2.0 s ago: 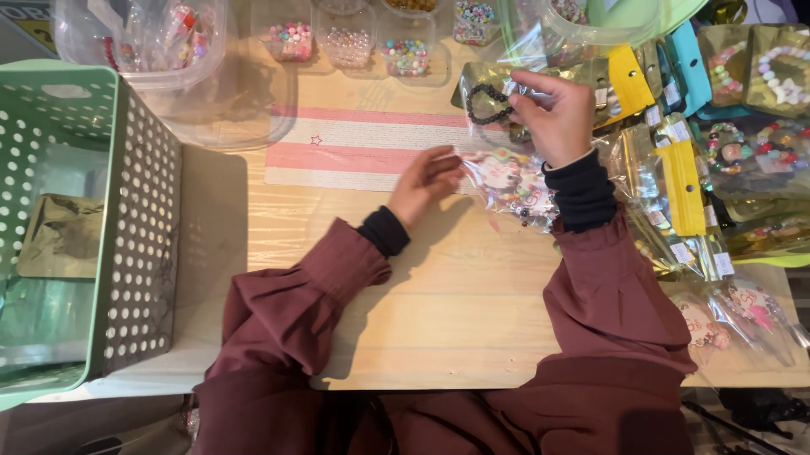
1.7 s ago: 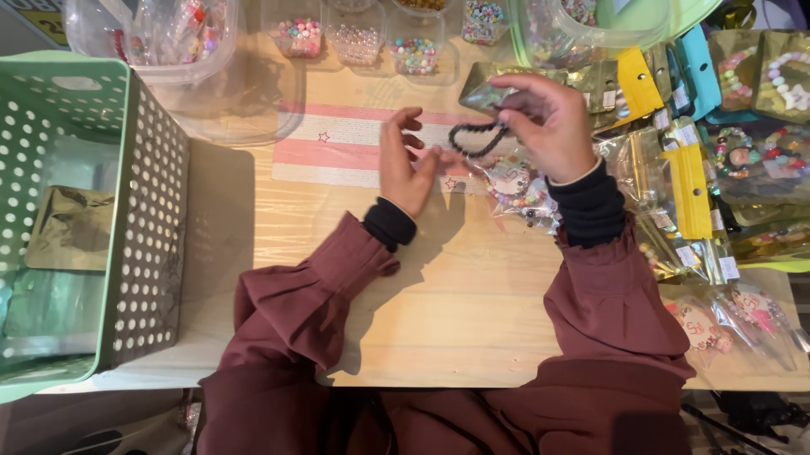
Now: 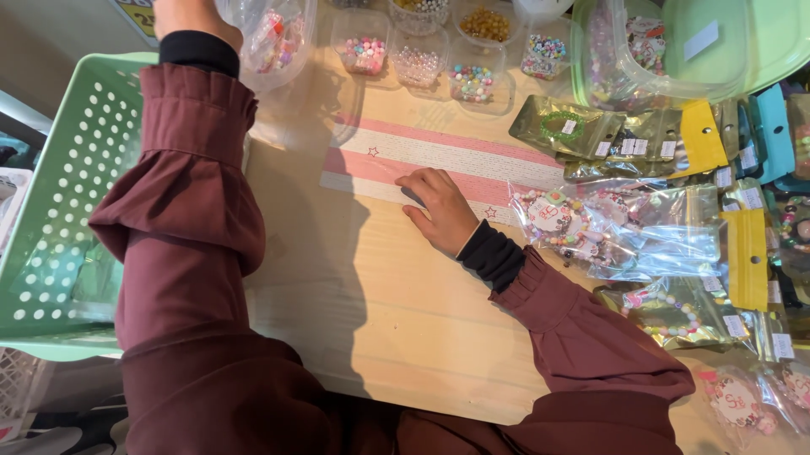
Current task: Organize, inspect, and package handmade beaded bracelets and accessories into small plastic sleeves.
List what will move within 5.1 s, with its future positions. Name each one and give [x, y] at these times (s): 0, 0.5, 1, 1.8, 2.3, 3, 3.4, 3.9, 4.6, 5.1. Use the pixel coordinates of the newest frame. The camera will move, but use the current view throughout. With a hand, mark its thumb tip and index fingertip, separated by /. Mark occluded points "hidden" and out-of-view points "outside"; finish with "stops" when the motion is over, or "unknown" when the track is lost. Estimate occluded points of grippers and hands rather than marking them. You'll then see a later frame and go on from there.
left hand: [219, 23]/[209, 6] [301, 37]/outside [452, 177]/[454, 154] [453, 181]/[455, 158] [453, 182]/[459, 155] [141, 132]/[134, 95] [183, 162]/[196, 139] [157, 177]/[162, 165] [128, 157]/[58, 61] [78, 122]/[48, 86]
right hand: [407, 209]/[400, 183] [418, 193]/[412, 169] [716, 25]/[713, 21] [645, 65]/[667, 81] [577, 52]/[569, 39] [424, 168]/[416, 162] [421, 169]/[413, 162] stops

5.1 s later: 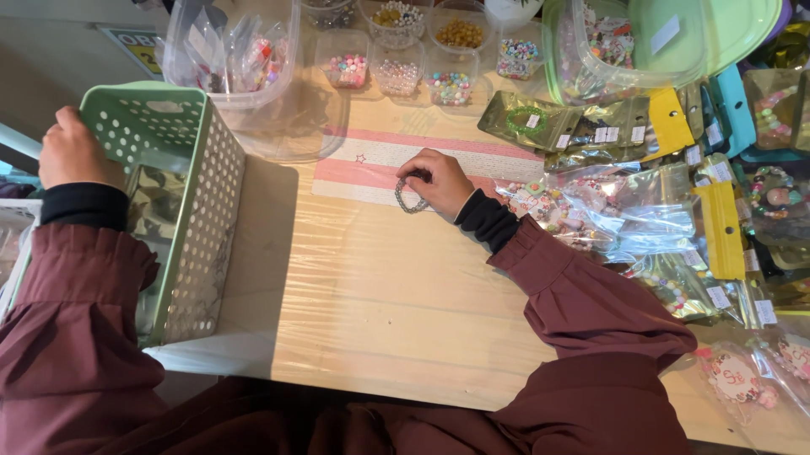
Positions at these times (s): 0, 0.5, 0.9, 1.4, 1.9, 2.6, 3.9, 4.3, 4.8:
gray bead bracelet: [413, 192] [413, 191] [422, 184] [429, 189] [435, 186] [433, 166] [447, 202] [445, 207] [452, 207]
small clear plastic sleeve: hidden [82, 94] [365, 181] [386, 156] [396, 176] [403, 163] [408, 194] [427, 218] [425, 232]
left hand: [97, 156]/[71, 126] [41, 126]/[51, 105] [344, 178]/[347, 158] [376, 173]/[369, 155] [380, 189]/[362, 160] [386, 187]/[355, 149] [381, 197]/[396, 188] [405, 230]/[415, 203] [416, 245]/[422, 223]
right hand: [410, 181]/[402, 175] [407, 178]/[403, 173] [448, 144]/[418, 164] [429, 175]/[421, 173] [440, 169]/[437, 158] [440, 163]/[440, 149] [447, 179]/[447, 188] [433, 202]/[447, 207] [430, 219]/[440, 218]

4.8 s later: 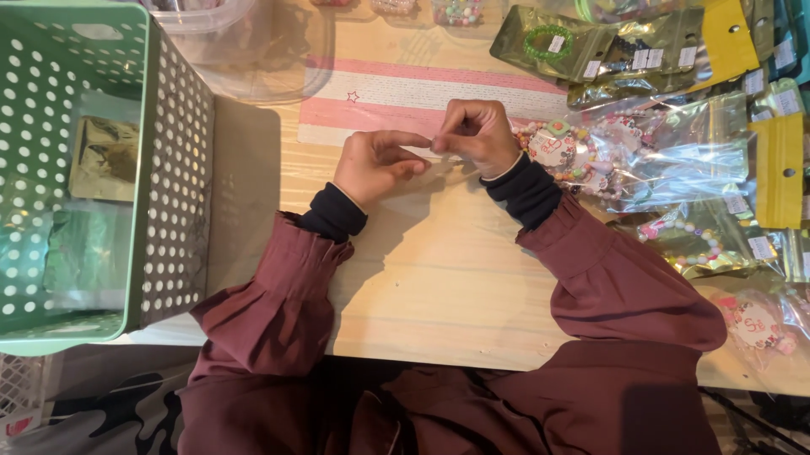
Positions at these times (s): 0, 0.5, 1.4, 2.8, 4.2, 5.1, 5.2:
gray bead bracelet: [463, 122] [476, 117] [449, 130] [424, 167] hidden hidden hidden
small clear plastic sleeve: [430, 154] [426, 158] [418, 162] [431, 165] outside hidden hidden
left hand: [420, 170]/[426, 145] [428, 170]/[426, 136] [430, 171]/[426, 125] [406, 139]/[409, 127] [394, 122]/[399, 108] [382, 120]/[388, 109] [380, 120]/[386, 109]
right hand: [436, 139]/[447, 138] [503, 84]/[493, 81] [459, 109]/[449, 103] [467, 129]/[436, 122] outside unknown

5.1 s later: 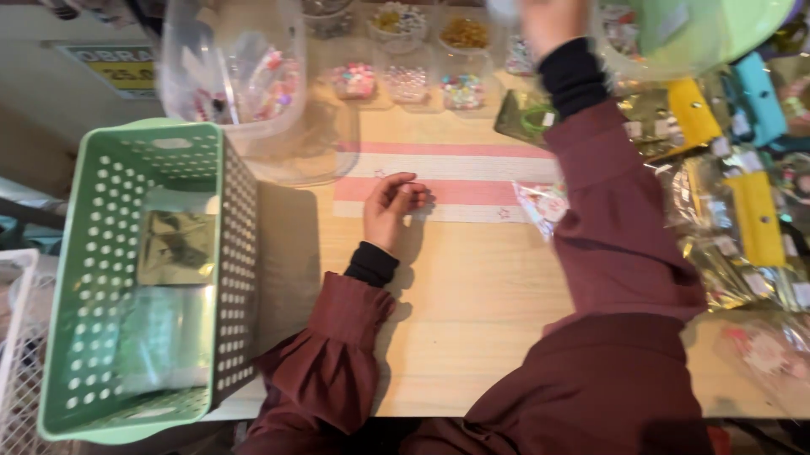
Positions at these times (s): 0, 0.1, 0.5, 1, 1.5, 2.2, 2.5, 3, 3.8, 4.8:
multicolor bead bracelet with yellow charm: hidden hidden hidden hidden hidden hidden [604, 45] [566, 106] [431, 223] [409, 230]
left hand: [407, 187]/[411, 176] [405, 187]/[410, 177] [406, 188]/[414, 179] [403, 189]/[409, 179] [401, 182]/[407, 173] [409, 192]/[415, 182] [407, 188]/[413, 178] [415, 191]/[418, 178] [424, 216]/[433, 201] [188, 196]/[186, 169]

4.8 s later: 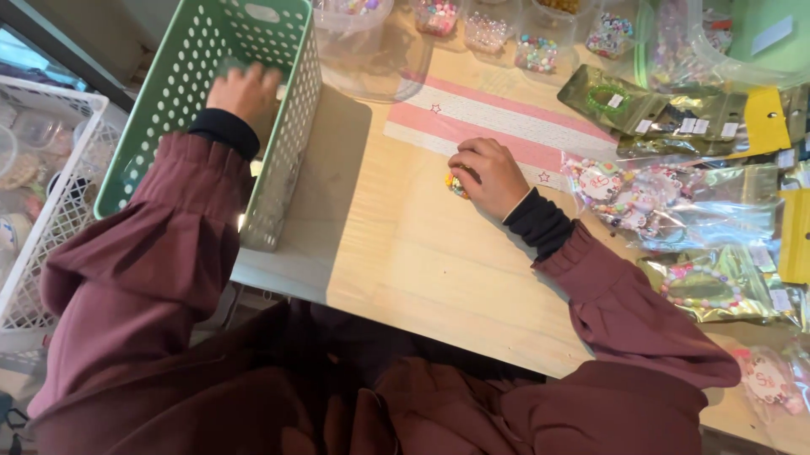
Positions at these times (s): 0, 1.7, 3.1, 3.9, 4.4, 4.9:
multicolor bead bracelet with yellow charm: [457, 183] [494, 147] [505, 156] [534, 167] [532, 162] [501, 172]
small clear plastic sleeve: hidden hidden [460, 189] [481, 184] [485, 187] [486, 195]
right hand: [456, 172]/[455, 166] [475, 154]/[484, 134] [509, 144]/[514, 128] [526, 160]/[520, 141] [516, 163]/[514, 148] [490, 186]/[492, 166]

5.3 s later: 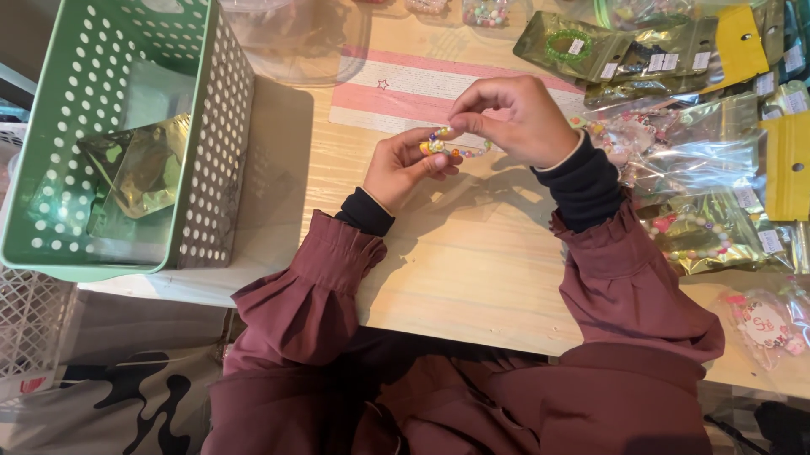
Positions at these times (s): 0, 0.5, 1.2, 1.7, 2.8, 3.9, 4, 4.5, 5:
multicolor bead bracelet with yellow charm: [454, 144] [449, 152] [449, 164] [453, 178] [425, 148] [425, 155] [423, 153] [425, 153] [413, 68]
small clear plastic sleeve: [456, 153] [450, 156] [451, 169] [457, 183] [429, 150] [431, 146] [428, 145] [433, 151] [415, 72]
left hand: [442, 157]/[449, 133] [430, 143]/[443, 134] [429, 146]/[429, 111] [434, 149]/[435, 115] [412, 135]/[407, 113] [403, 130]/[397, 102] [403, 128]/[399, 105] [404, 119]/[400, 121] [369, 101]/[368, 94]
right hand: [456, 125]/[455, 118] [452, 145]/[451, 131] [451, 144]/[460, 134] [445, 150]/[446, 131] [441, 132]/[436, 115] [456, 125]/[450, 107] [456, 126]/[451, 110] [466, 131]/[458, 113] [445, 66]/[436, 57]

